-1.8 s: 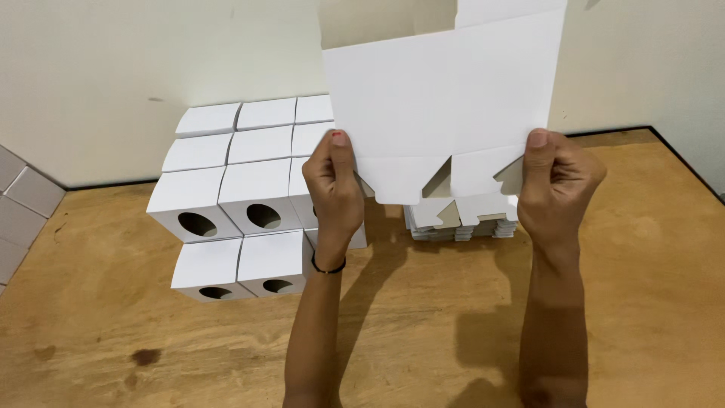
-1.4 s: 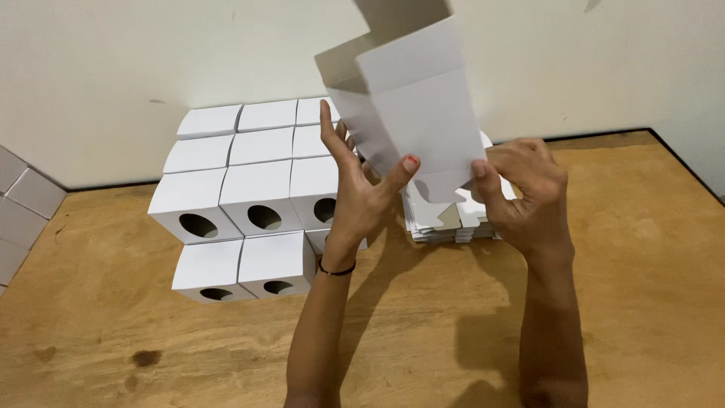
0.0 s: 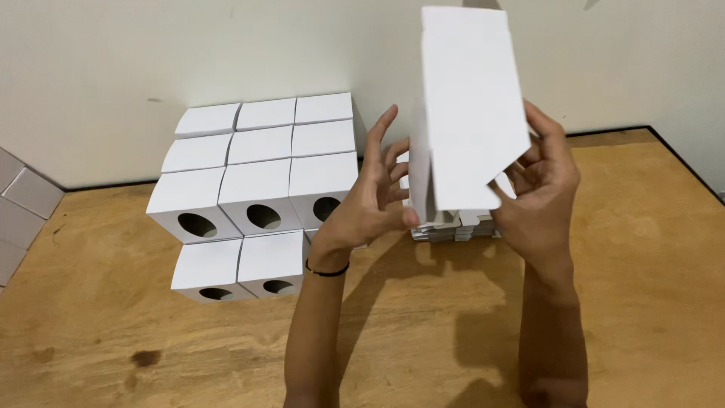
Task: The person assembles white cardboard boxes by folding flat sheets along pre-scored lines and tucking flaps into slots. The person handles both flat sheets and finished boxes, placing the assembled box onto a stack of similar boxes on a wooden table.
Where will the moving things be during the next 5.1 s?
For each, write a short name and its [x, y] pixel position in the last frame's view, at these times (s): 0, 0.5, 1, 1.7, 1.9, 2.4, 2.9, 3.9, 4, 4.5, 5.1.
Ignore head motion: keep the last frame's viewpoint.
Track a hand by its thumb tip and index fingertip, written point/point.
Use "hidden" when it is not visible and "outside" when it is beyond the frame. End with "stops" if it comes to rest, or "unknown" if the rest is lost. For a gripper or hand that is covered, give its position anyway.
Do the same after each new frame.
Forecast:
white cardboard box blank with round window: [467, 119] [502, 108] [506, 125] [444, 113] [451, 112] [471, 108] [489, 106] [447, 179] [449, 178] [441, 185] [443, 197]
left hand: [421, 216]/[392, 109] [427, 186]/[435, 120] [470, 193]/[422, 143] [394, 160]/[357, 129] [401, 162]/[373, 130] [427, 160]/[380, 129] [448, 170]/[426, 178] [429, 173]/[432, 186] [432, 176]/[432, 189] [416, 168]/[407, 189] [416, 174]/[398, 199]
right hand: [468, 167]/[516, 103] [530, 133]/[557, 107] [520, 156]/[512, 163] [475, 178]/[469, 194] [449, 164]/[440, 180] [441, 162]/[436, 178] [473, 159]/[477, 179] [456, 167]/[454, 171] [458, 166]/[459, 181] [456, 187]/[455, 188] [472, 204]/[479, 186]

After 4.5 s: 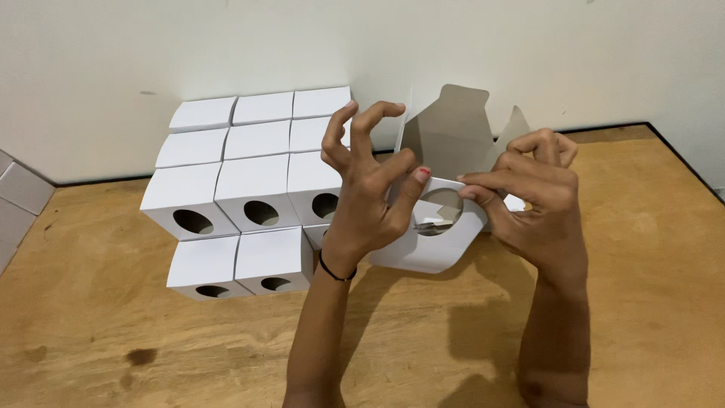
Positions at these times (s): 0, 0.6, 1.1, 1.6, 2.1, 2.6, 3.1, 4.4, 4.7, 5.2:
white cardboard box blank with round window: [444, 181] [446, 194] [461, 189] [466, 149] [464, 147] [488, 166] [486, 167] [465, 147] [459, 140] [460, 140]
left hand: [419, 165]/[409, 186] [419, 171]/[401, 196] [421, 213]/[376, 99] [438, 203]/[416, 120] [448, 197]/[427, 130] [463, 211]/[486, 162] [457, 209]/[479, 157] [440, 189]/[417, 141] [441, 187]/[410, 142] [442, 187]/[410, 139]
right hand: [459, 184]/[458, 185] [476, 201]/[483, 183] [519, 187]/[523, 190] [545, 137]/[596, 90] [523, 154]/[505, 131] [549, 138]/[546, 147] [549, 133]/[549, 125] [527, 142]/[519, 144] [530, 142]/[527, 140] [529, 147]/[529, 152]

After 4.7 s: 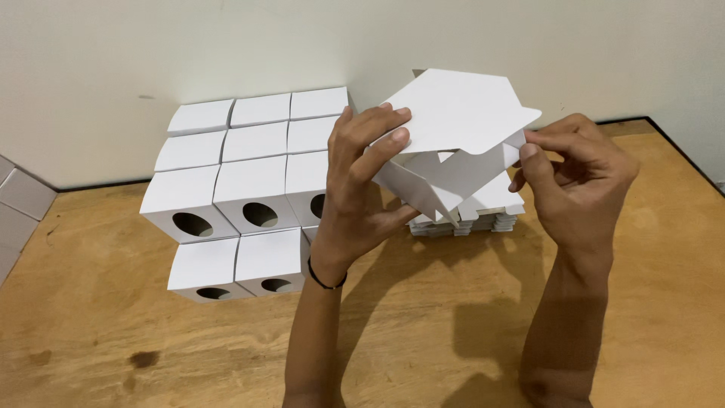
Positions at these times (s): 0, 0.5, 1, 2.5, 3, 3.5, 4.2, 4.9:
white cardboard box blank with round window: [453, 138] [455, 138] [462, 157] [512, 148] [458, 186] [453, 180] [465, 170] [483, 166]
left hand: [436, 185]/[404, 141] [437, 185]/[404, 138] [438, 208]/[405, 123] [441, 187]/[463, 199] [409, 167]/[411, 102] [422, 162]/[419, 113] [414, 153]/[422, 120] [423, 159]/[432, 123]
right hand: [524, 139]/[522, 137] [524, 143]/[524, 149] [555, 154]/[542, 110] [600, 145]/[582, 147] [518, 151]/[508, 151] [481, 166]/[474, 164] [502, 169]/[494, 169] [538, 165]/[530, 162]

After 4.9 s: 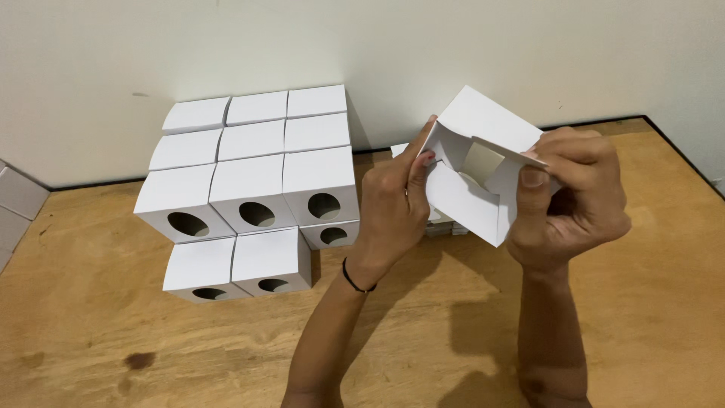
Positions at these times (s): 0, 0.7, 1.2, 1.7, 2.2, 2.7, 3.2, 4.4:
white cardboard box blank with round window: [481, 164] [489, 157] [475, 145] [444, 145] [443, 126] [434, 131] [433, 139] [450, 144]
left hand: [421, 157]/[430, 121] [413, 152]/[429, 119] [437, 163]/[402, 109] [410, 152]/[387, 98] [422, 158]/[416, 118] [420, 155]/[407, 116] [411, 149]/[400, 122] [405, 152]/[401, 130]
right hand: [537, 164]/[529, 161] [563, 149]/[557, 154] [539, 155]/[542, 161] [518, 195]/[502, 165] [467, 182]/[491, 167] [462, 173]/[482, 177] [451, 168]/[469, 156] [464, 181]/[495, 113]

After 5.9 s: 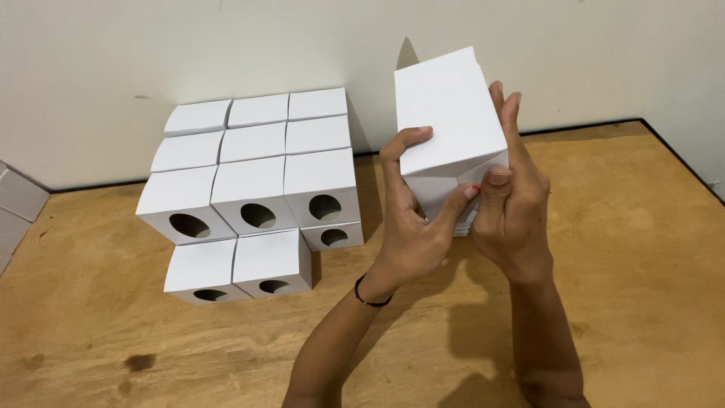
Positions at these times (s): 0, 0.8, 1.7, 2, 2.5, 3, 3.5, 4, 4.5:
white cardboard box blank with round window: [451, 136] [458, 138] [452, 134] [436, 127] [414, 126] [411, 126] [403, 121] [398, 116] [394, 116]
left hand: [473, 185]/[425, 133] [480, 189]/[440, 144] [475, 189]/[430, 146] [462, 185]/[410, 143] [444, 177]/[381, 139] [428, 167]/[366, 128] [405, 164]/[344, 123] [397, 166]/[324, 121] [396, 172]/[319, 121]
right hand: [498, 169]/[521, 98] [520, 156]/[527, 101] [515, 168]/[516, 111] [501, 173]/[499, 119] [482, 175]/[477, 128] [472, 173]/[466, 128] [471, 179]/[471, 131] [477, 178]/[468, 131] [483, 177]/[466, 140]

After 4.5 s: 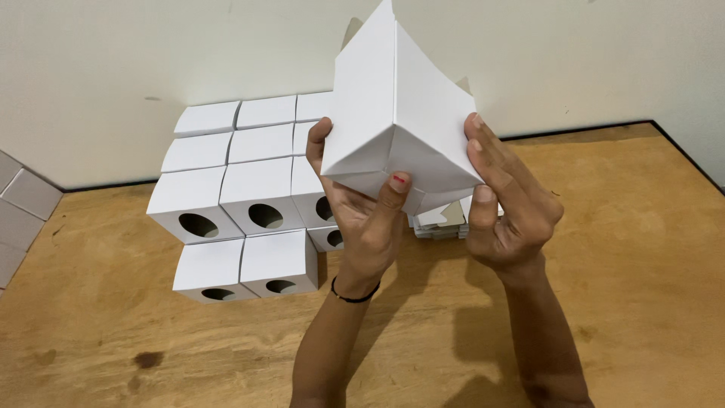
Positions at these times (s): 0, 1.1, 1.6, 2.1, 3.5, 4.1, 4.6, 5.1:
white cardboard box blank with round window: [400, 119] [422, 126] [441, 131] [466, 141] [509, 142] [418, 157] [438, 158] [441, 164]
left hand: [402, 174]/[325, 124] [444, 191]/[353, 134] [454, 196]/[377, 128] [469, 204]/[410, 133] [495, 241]/[437, 163] [411, 199]/[362, 106] [457, 210]/[381, 90] [456, 230]/[403, 103]
right hand: [489, 180]/[472, 143] [489, 189]/[493, 172] [494, 195]/[497, 190] [479, 196]/[495, 186] [525, 176]/[501, 124] [452, 227]/[474, 114] [481, 165]/[474, 172] [464, 177]/[476, 172]

